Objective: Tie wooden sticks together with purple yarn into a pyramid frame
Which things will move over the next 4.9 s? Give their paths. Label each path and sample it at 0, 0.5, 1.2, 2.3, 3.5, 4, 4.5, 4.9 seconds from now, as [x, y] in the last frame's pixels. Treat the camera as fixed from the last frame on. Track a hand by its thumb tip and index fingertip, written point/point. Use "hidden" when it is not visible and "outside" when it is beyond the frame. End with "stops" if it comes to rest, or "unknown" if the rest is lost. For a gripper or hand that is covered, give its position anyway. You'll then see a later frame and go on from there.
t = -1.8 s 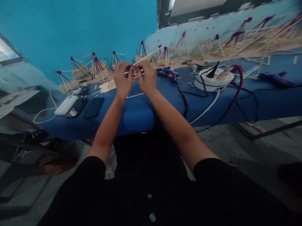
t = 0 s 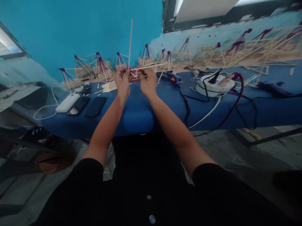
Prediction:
wooden stick pyramid frame tied with purple yarn: [147, 70] [150, 76] [148, 77] [142, 63] [152, 81] stops
left hand: [128, 69]/[127, 69] [132, 73]/[130, 74] [133, 81]/[133, 79] [127, 75]/[124, 75] [135, 82]/[132, 79] [137, 82]/[134, 78] unknown
right hand: [138, 72]/[134, 71] [136, 76]/[134, 73] [135, 81]/[134, 80] [136, 86]/[134, 86] [139, 82]/[136, 84] [138, 82]/[137, 82] [138, 83]/[137, 83] [139, 85]/[137, 85]

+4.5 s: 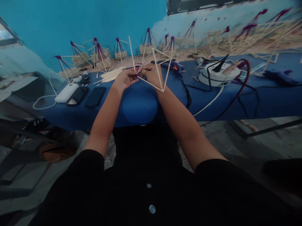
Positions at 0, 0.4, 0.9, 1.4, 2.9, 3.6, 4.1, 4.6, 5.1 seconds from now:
wooden stick pyramid frame tied with purple yarn: [156, 68] [155, 68] [152, 53] [153, 52] [155, 55] [153, 53] [153, 51] [150, 55] [145, 41]
right hand: [139, 71]/[137, 71] [140, 73]/[137, 74] [137, 68]/[140, 72] [137, 67]/[140, 70] [137, 68]/[139, 71] [139, 71]/[138, 69] [141, 71]/[139, 70] [139, 72]/[138, 72] [140, 61]/[142, 63]

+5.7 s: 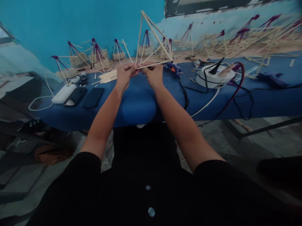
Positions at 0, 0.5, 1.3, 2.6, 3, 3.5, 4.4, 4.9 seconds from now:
wooden stick pyramid frame tied with purple yarn: [151, 45] [153, 47] [153, 53] [153, 54] [155, 52] [154, 51] [152, 48] [155, 51]

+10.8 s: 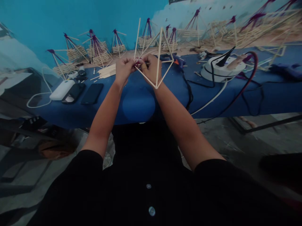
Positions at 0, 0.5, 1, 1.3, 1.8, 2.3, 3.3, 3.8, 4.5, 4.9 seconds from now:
wooden stick pyramid frame tied with purple yarn: [157, 60] [157, 58] [158, 60] [140, 42] [133, 71] [134, 73] [135, 75] stops
left hand: [137, 59]/[134, 63] [138, 62]/[134, 61] [136, 56]/[131, 56] [119, 44]/[117, 49] [128, 43]/[124, 39] [134, 54]/[129, 46] [137, 52]/[133, 54] [135, 53]/[130, 57] [137, 55]/[135, 59] [135, 53]/[131, 52]

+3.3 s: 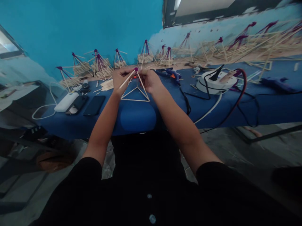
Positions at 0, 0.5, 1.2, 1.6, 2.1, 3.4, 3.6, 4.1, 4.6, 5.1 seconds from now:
wooden stick pyramid frame tied with purple yarn: [135, 89] [135, 89] [136, 90] [136, 89] [136, 83] [137, 78] [134, 80] [134, 83] stops
left hand: [137, 69]/[133, 70] [135, 70]/[131, 73] [137, 72]/[135, 75] [134, 70]/[131, 69] [135, 62]/[132, 62] [131, 94]/[130, 96] [136, 96]/[134, 97] [136, 97]/[137, 98] [141, 100]/[142, 100] [141, 101]/[140, 101]
right hand: [136, 69]/[137, 74] [135, 63]/[139, 70] [131, 77]/[135, 73] [136, 70]/[136, 71] [134, 65]/[133, 67] [130, 89]/[131, 90] [137, 94]/[133, 96] [141, 95]/[136, 94] [142, 99]/[139, 100] [141, 102]/[138, 105]

